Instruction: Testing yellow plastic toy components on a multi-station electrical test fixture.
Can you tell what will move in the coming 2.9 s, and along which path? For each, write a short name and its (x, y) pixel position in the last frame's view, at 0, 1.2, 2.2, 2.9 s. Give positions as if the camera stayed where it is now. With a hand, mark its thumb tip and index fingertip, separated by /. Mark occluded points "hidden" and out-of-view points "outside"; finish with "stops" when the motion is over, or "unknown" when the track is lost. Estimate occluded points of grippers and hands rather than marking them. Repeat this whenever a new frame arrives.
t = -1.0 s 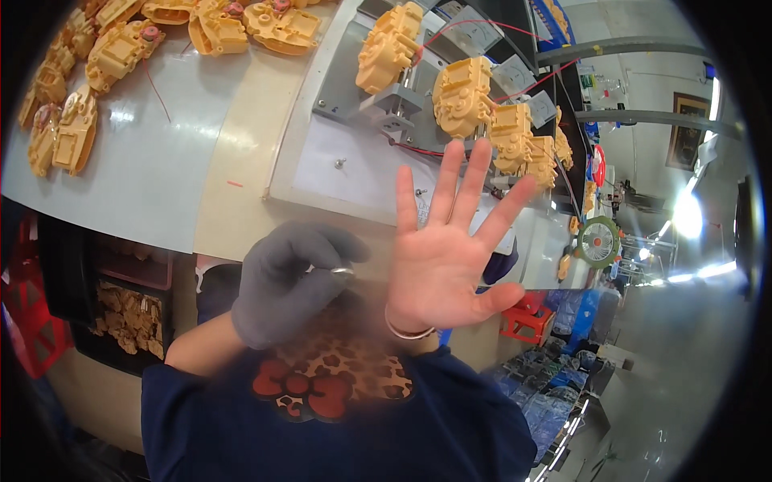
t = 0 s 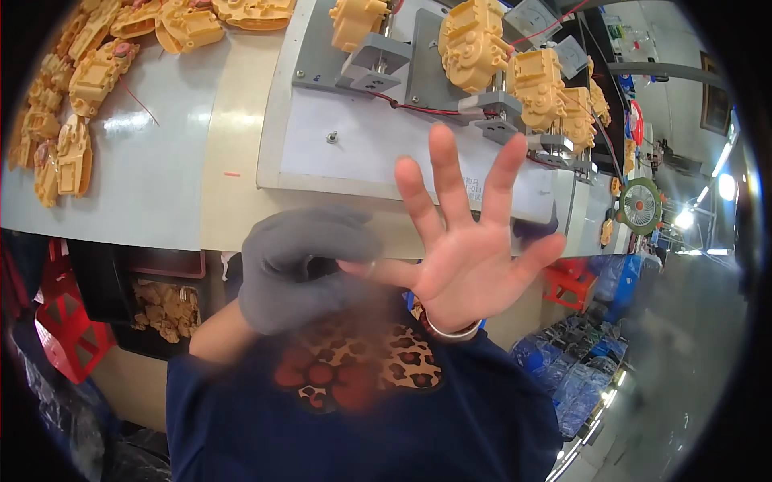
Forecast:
small silver ring: (370, 269) (392, 275) (387, 278) (420, 302)
left hand: (357, 282)/(359, 241) (384, 289)/(385, 264) (385, 291)/(382, 257) (402, 326)/(411, 285)
right hand: (572, 238)/(519, 127) (570, 261)/(539, 140) (560, 268)/(535, 143) (562, 248)/(562, 265)

